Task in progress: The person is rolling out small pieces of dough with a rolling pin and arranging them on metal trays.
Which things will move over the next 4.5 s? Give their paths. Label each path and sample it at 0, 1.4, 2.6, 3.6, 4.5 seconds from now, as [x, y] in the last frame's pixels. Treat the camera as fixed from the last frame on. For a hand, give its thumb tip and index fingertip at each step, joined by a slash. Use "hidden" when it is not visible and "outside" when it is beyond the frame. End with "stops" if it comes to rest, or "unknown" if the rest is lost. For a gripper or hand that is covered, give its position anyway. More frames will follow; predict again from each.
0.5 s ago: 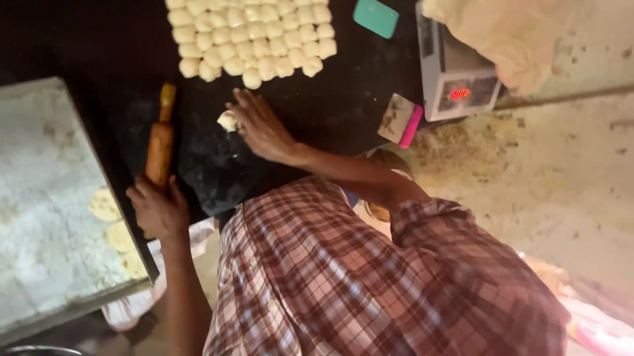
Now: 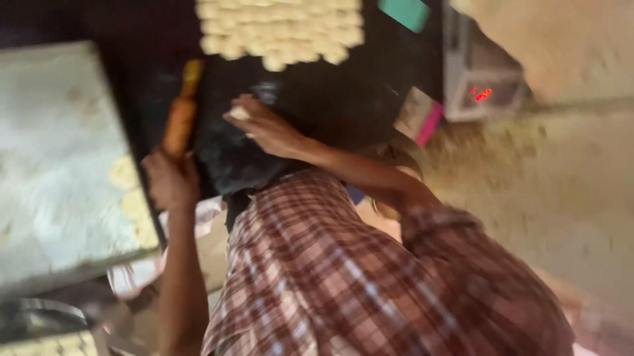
wooden rolling pin: [179, 127] [175, 140] [205, 146] [186, 141] [185, 131]
small dough piece: [239, 113] [202, 111] [226, 152] [80, 158] [96, 144]
left hand: [189, 154]/[156, 147] [179, 173]/[150, 165] [205, 160]/[175, 155] [184, 164]/[155, 154] [181, 164]/[154, 152]
right hand: [248, 137]/[226, 115] [199, 109]/[184, 99] [208, 110]/[203, 103] [83, 150]/[68, 154] [256, 90]/[254, 61]

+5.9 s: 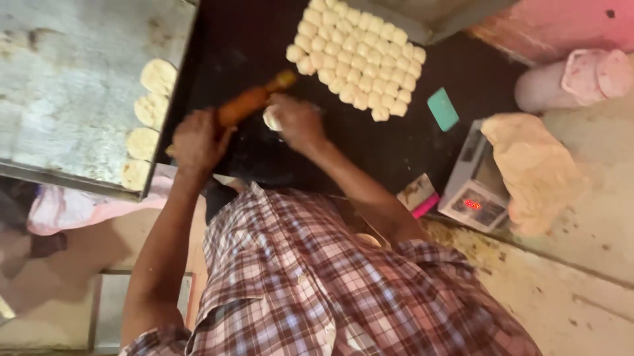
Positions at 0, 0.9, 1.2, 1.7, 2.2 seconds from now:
wooden rolling pin: [236, 109] [229, 94] [220, 103] [217, 99] [238, 93]
small dough piece: [272, 118] [282, 122] [177, 41] [191, 43] [191, 43]
small dough piece: [306, 65] [306, 65] [306, 65] [306, 65] [290, 103]
left hand: [236, 129]/[215, 110] [222, 117]/[198, 94] [213, 144]/[196, 119] [143, 160]/[124, 144] [215, 133]/[208, 106]
right hand: [275, 116]/[279, 103] [275, 121]/[276, 114] [178, 48]/[170, 38] [220, 61]/[221, 47] [305, 115]/[296, 99]

